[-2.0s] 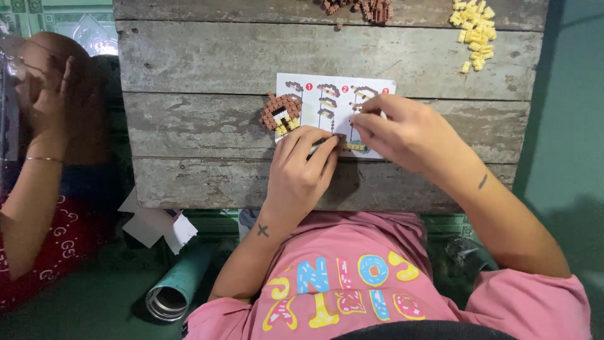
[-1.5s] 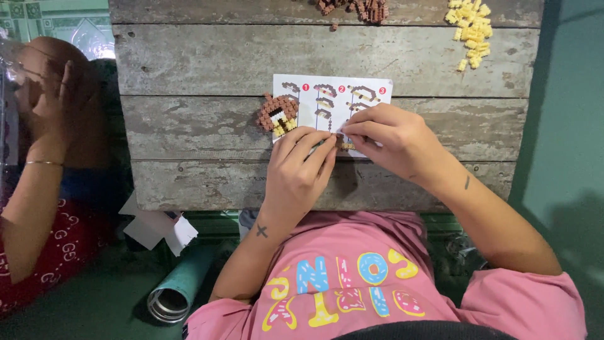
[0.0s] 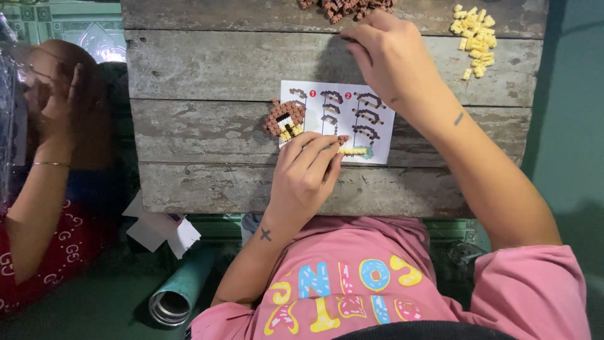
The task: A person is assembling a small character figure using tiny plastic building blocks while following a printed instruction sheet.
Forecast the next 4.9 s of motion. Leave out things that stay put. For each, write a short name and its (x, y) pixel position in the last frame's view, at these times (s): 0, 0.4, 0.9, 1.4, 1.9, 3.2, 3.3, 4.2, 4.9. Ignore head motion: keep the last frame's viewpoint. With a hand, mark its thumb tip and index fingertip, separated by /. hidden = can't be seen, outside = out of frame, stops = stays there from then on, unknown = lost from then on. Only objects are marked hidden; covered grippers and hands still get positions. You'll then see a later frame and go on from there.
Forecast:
tiny brown block: (343, 36) (341, 33) (353, 135) (354, 137) (350, 139) hidden hidden hidden hidden
right hand: (352, 42)/(345, 33) (349, 33)/(347, 33) (360, 139)/(357, 134) (363, 139)/(359, 136) (352, 141)/(357, 140) (354, 142)/(358, 141) (354, 143)/(357, 141) (391, 57)/(385, 54) (367, 136)/(366, 134)

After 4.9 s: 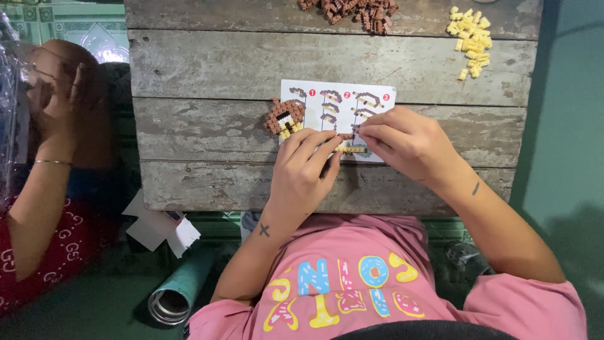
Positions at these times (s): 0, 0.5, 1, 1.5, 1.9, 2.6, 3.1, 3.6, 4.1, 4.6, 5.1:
tiny brown block: hidden hidden hidden (377, 30) (367, 125) (359, 142) (355, 138) (355, 138) (356, 140) hidden hidden
left hand: (339, 150)/(339, 138) (340, 150)/(339, 138) (338, 151)/(339, 140) (366, 249)/(378, 247) (380, 278)/(400, 262) (351, 151)/(352, 128) (349, 147)/(351, 131) (347, 148)/(351, 130) (346, 149)/(350, 130) (346, 151)/(349, 131) (356, 149)/(355, 136)
right hand: (366, 133)/(365, 132) (360, 138)/(360, 134) (362, 130)/(359, 129) (386, 28)/(385, 26) (373, 125)/(372, 122) (368, 148)/(366, 142) (364, 140)/(364, 139) (364, 142)/(361, 137) (366, 139)/(363, 136) (376, 112)/(369, 108) (373, 27)/(373, 19)

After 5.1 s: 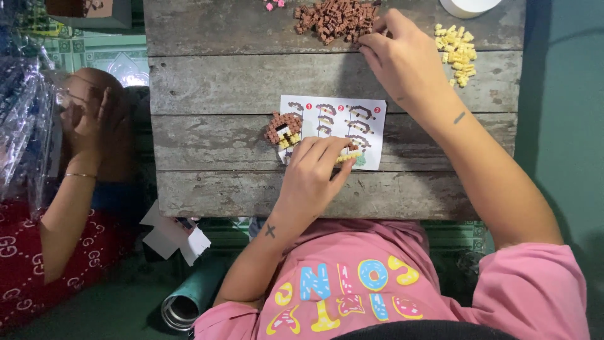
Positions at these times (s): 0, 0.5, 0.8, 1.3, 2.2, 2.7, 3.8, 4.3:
brown block arch with yellow bar: (346, 153) (359, 88) (350, 76) (351, 82) (352, 83) (354, 86) (356, 89) (357, 90)
tiny brown block: (360, 43) (383, 80) (379, 81) (372, 83) (371, 85) stops
left hand: (351, 156)/(349, 144) (369, 99)/(380, 75) (361, 86)/(367, 60) (363, 90)/(368, 60) (362, 90)/(370, 65) (363, 94)/(374, 70) (365, 100)/(374, 70) (366, 101)/(372, 68)
right hand: (364, 46)/(364, 38) (387, 83)/(386, 74) (385, 75)/(385, 70) (377, 83)/(379, 73) (375, 83)/(378, 74) (375, 86)/(378, 79) stops

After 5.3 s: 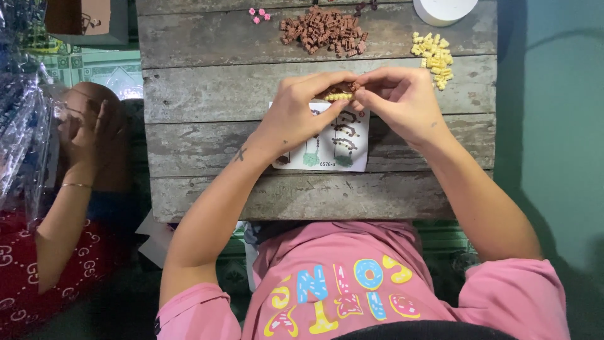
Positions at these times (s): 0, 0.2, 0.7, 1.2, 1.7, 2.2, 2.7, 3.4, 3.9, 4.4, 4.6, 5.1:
brown and yellow block figure: hidden hidden (278, 143) (273, 132) (277, 122) (286, 119) (308, 125) stops
brown block arch with yellow bar: (341, 93) (339, 90) (340, 94) (344, 102) (344, 102) (344, 102) (337, 107) (309, 122) stops
left hand: (346, 100)/(359, 75) (344, 97)/(357, 74) (331, 86)/(334, 60) (284, 128)/(274, 120) (280, 130)/(277, 123) (288, 127)/(290, 115) (300, 92)/(311, 93) (297, 118)/(296, 116) (297, 119)/(297, 116) (297, 122)/(301, 118) stops
right hand: (352, 95)/(352, 81) (352, 90)/(353, 81) (354, 96)/(354, 96) (353, 105)/(352, 96) (337, 114)/(333, 108) (343, 109)/(332, 108) (334, 113)/(332, 109) (318, 130)/(316, 122) (319, 132)/(321, 123) stops

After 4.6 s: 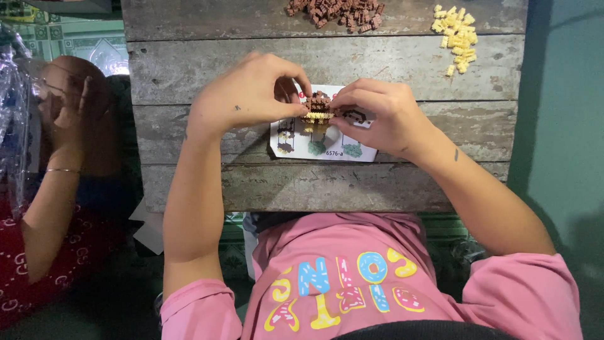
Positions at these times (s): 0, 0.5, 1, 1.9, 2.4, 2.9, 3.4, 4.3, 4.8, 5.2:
brown and yellow block figure: (318, 111) (319, 112) (318, 111) (349, 71) (357, 69) (361, 72) (360, 69) (365, 66) (367, 69) (368, 70)
brown block arch with yellow bar: (319, 110) (320, 112) (318, 111) (349, 80) (357, 80) (362, 81) (361, 80) (366, 71) (369, 79) (369, 75)
left hand: (305, 108)/(308, 104) (304, 109)/(310, 105) (309, 127)/(304, 112) (349, 92)/(355, 52) (357, 98)/(360, 44) (361, 104)/(360, 52) (356, 85)/(362, 50) (358, 83)/(361, 45) (364, 93)/(367, 56) (363, 89)/(365, 50)
right hand: (331, 120)/(332, 108) (331, 121)/(334, 111) (330, 121)/(333, 107) (354, 88)/(362, 49) (358, 87)/(364, 44) (367, 81)/(368, 52) (363, 90)/(373, 42) (405, 67)/(376, 37) (381, 64)/(371, 53) (407, 55)/(373, 53)

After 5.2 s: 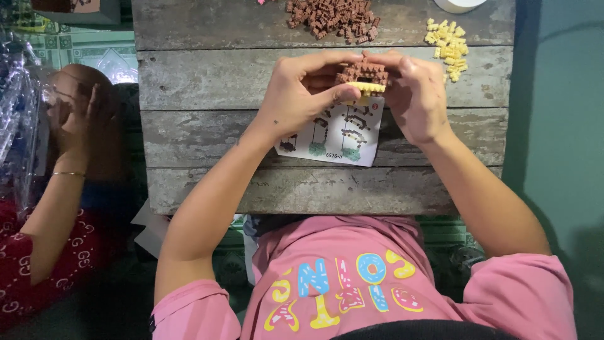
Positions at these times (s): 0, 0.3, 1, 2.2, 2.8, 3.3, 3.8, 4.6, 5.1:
brown and yellow block figure: (363, 76) (360, 77) (291, 87) (286, 129) stops
brown block arch with yellow bar: (364, 81) (362, 78) (294, 86) (286, 128) stops
tiny brown block: hidden hidden hidden hidden (321, 39) (320, 58) stops
tiny brown block: hidden hidden hidden hidden (332, 30) (351, 60) (352, 61) (325, 63) (324, 63)
left hand: (359, 93)/(360, 57) (354, 85)/(359, 55) (301, 73)/(291, 70) (304, 36)/(307, 29) (315, 41)/(313, 40) (315, 57)/(320, 54) (317, 59)/(321, 56) stops
right hand: (399, 62)/(368, 60) (388, 67)/(360, 60) (343, 123)/(340, 99) (349, 73)/(346, 66) (337, 25)/(340, 21) (355, 58)/(362, 54) (357, 62)/(356, 57) (329, 70)/(329, 68) (330, 68)/(327, 66)

